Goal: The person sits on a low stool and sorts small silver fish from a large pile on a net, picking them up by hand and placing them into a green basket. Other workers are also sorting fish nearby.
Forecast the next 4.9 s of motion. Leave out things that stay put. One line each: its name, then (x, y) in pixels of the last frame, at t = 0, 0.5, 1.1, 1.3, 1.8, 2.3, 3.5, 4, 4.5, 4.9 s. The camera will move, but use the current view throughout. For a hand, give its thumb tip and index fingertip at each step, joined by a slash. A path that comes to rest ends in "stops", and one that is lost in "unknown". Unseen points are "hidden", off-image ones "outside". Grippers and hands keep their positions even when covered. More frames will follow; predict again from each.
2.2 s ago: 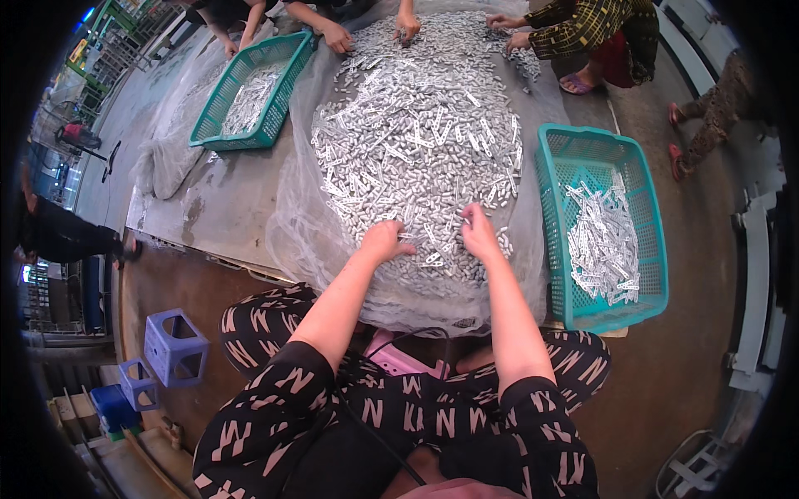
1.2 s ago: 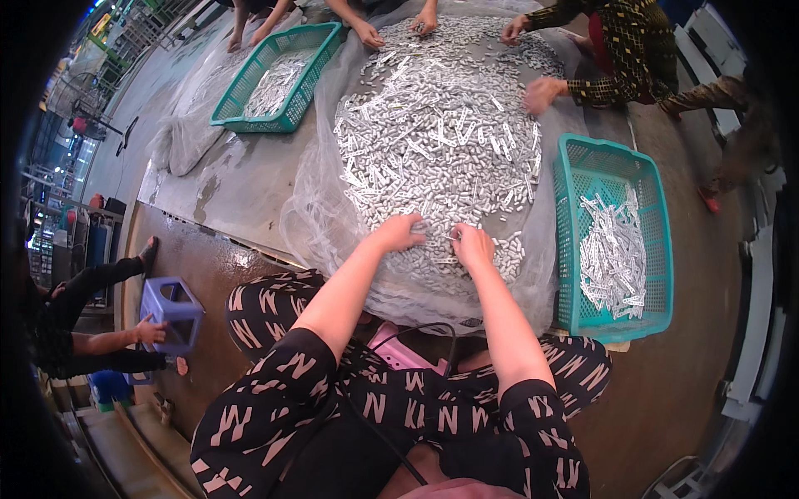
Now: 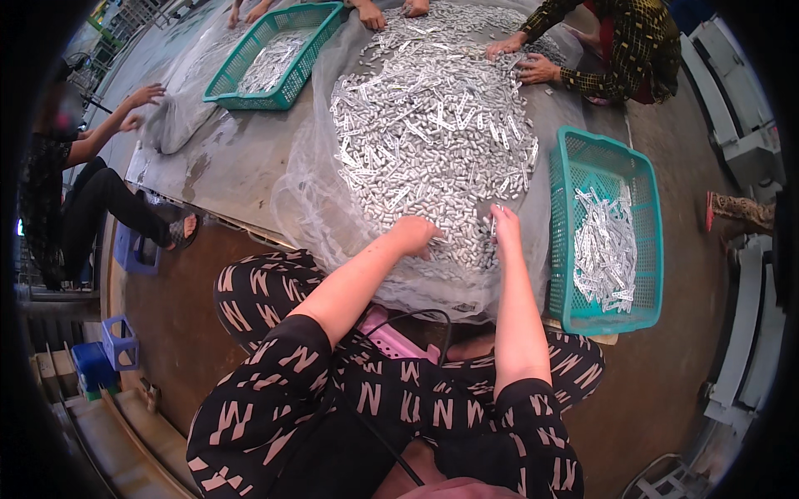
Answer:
handful of flat silver pieces: (494, 221) (427, 245) (587, 201) (630, 230) hidden hidden hidden hidden hidden hidden
handful of flat silver pieces: (434, 238) (392, 200) (509, 187) (608, 205) hidden hidden hidden hidden hidden hidden
handful of flat silver pieces: hidden hidden hidden hidden hidden hidden (488, 203) (453, 212) (457, 205) (495, 209)
left hand: (427, 258)/(436, 237) (402, 208)/(390, 190) (517, 199)/(515, 193) (607, 221)/(590, 171) (392, 159)/(365, 144) (485, 223)/(473, 197) (439, 223)/(439, 210) (412, 216)/(413, 203) (414, 187)/(413, 187) (424, 197)/(419, 190)
right hand: (492, 206)/(491, 215) (423, 255)/(431, 244) (581, 201)/(580, 205) (653, 230)/(664, 248) (479, 225)/(487, 210) (501, 219)/(506, 214) (481, 204)/(487, 197) (447, 221)/(458, 215) (454, 208)/(465, 206) (490, 212)/(494, 203)

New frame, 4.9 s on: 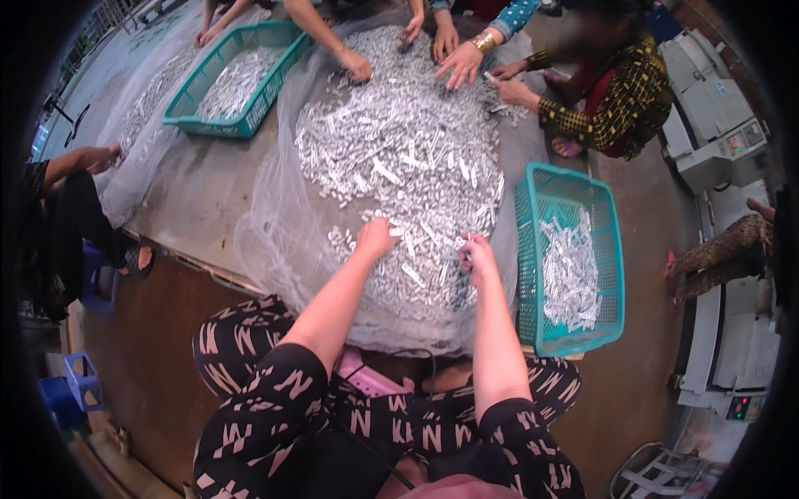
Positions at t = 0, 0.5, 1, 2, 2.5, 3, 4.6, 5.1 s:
handful of flat silver pieces: (463, 246) (467, 263) (466, 256) (442, 238) (415, 248) (419, 264) (500, 259) (466, 245)
handful of flat silver pieces: (393, 231) (374, 213) (364, 218) (358, 218) (370, 232) (380, 242) (405, 226) (447, 252)
left hand: (392, 236)/(387, 228) (377, 223)/(370, 212) (369, 226)/(354, 214) (358, 234)/(351, 223) (365, 239)/(363, 232) (382, 254)/(367, 237) (413, 238)/(412, 230) (443, 268)/(449, 250)
right hand: (459, 249)/(462, 240) (459, 268)/(473, 259) (458, 259)/(465, 256) (438, 238)/(438, 226) (414, 257)/(423, 250) (416, 269)/(427, 263) (493, 253)/(493, 254) (461, 246)/(475, 247)

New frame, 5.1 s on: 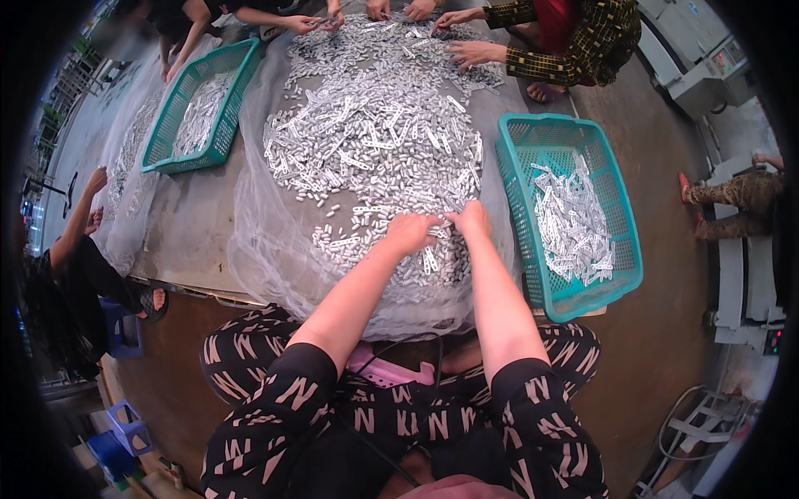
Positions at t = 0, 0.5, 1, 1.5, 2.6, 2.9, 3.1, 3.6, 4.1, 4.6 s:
handful of flat silver pieces: (454, 215) (470, 214) (557, 186) hidden hidden hidden hidden hidden hidden hidden
handful of flat silver pieces: (434, 226) (402, 210) (418, 251) (382, 217) (405, 253) (381, 230) (335, 214) (313, 224) (316, 235) (332, 229)
left hand: (433, 243)/(437, 223) (413, 223)/(406, 215) (410, 273)/(431, 249) (400, 229)/(397, 221) (413, 266)/(401, 254) (382, 241)/(376, 237) (341, 229)/(332, 217) (316, 235)/(313, 230) (323, 242)/(299, 237) (342, 239)/(325, 228)
right hand: (449, 217)/(465, 214) (462, 223)/(468, 221) (544, 187)/(561, 180) (445, 233)/(454, 226) (436, 237)/(449, 233) (435, 237)/(448, 234) (437, 236)/(453, 228) (449, 233)/(455, 229) (448, 247)/(454, 237) (457, 232)/(463, 222)

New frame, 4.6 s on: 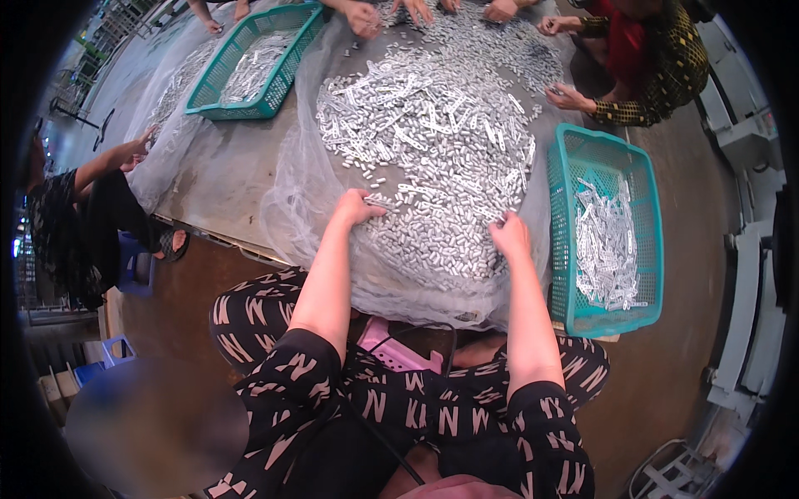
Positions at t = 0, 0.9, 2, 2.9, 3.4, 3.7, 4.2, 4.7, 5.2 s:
handful of flat silver pieces: (373, 201) (400, 187) hidden hidden hidden hidden hidden hidden hidden
handful of flat silver pieces: (498, 221) (496, 219) (622, 209) hidden hidden hidden hidden hidden hidden
handful of flat silver pieces: hidden hidden hidden (500, 224) (529, 209) (534, 205) (493, 165) (472, 179) (460, 220)
left hand: (382, 213)/(366, 198) (403, 206)/(397, 199) (527, 250)/(535, 223) (354, 182)/(352, 173) (369, 182)/(370, 176) (344, 144)/(343, 143) (398, 125)/(397, 121) (456, 170)/(462, 166) (453, 216)/(459, 207)
right hand: (496, 229)/(504, 221) (490, 225)/(502, 215) (610, 194)/(615, 193) (497, 231)/(508, 226) (517, 213)/(521, 209) (522, 200)/(516, 209) (490, 159)/(491, 160) (476, 175)/(472, 172) (459, 216)/(466, 221)

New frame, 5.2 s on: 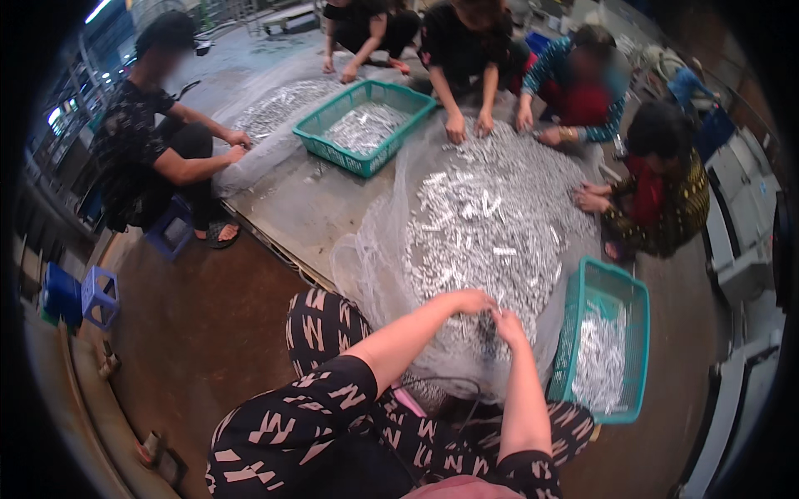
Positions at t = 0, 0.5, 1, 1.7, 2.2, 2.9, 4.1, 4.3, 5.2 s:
handful of flat silver pieces: (494, 313) (516, 331) (509, 336) (494, 295) (508, 296) (501, 296) (505, 321) (484, 335) (455, 325)
handful of flat silver pieces: hidden (470, 291) (445, 282) (447, 259) (453, 262) (465, 285) (443, 267) (438, 288) (444, 266)
left hand: (493, 307)/(497, 303) (473, 302)/(466, 292) (451, 290)/(445, 288) (446, 273)/(447, 262) (453, 268)/(448, 261) (468, 298)/(465, 287) (440, 279)/(440, 267) (439, 298)/(435, 279) (446, 278)/(447, 274)
right hand: (496, 309)/(498, 316) (508, 328)/(511, 330) (502, 334)/(509, 340) (487, 295)/(499, 294) (499, 301)/(506, 299) (493, 301)/(507, 299) (497, 326)/(507, 318) (478, 338)/(491, 332) (458, 332)/(460, 328)

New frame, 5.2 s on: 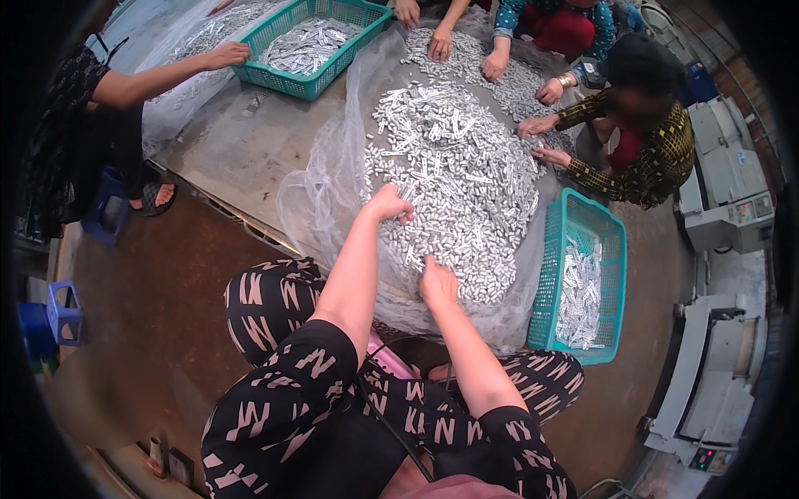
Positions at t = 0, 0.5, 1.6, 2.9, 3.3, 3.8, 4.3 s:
handful of flat silver pieces: (424, 263) (436, 261) (432, 249) (459, 261) (476, 262) (484, 260) (501, 258)
handful of flat silver pieces: (406, 196) (408, 221) (411, 205) (449, 222) (469, 255) hidden hidden
left hand: (410, 210)/(410, 204) (411, 237)/(407, 218) (420, 213)/(417, 214) (453, 235)/(449, 232) (464, 266)/(462, 253) (482, 261)/(480, 257) (491, 268)/(505, 253)
right hand: (429, 271)/(430, 265) (433, 266)/(437, 262) (428, 259)/(434, 251) (461, 247)/(456, 242) (483, 248)/(466, 243) (493, 245)/(474, 238) (509, 251)/(495, 242)

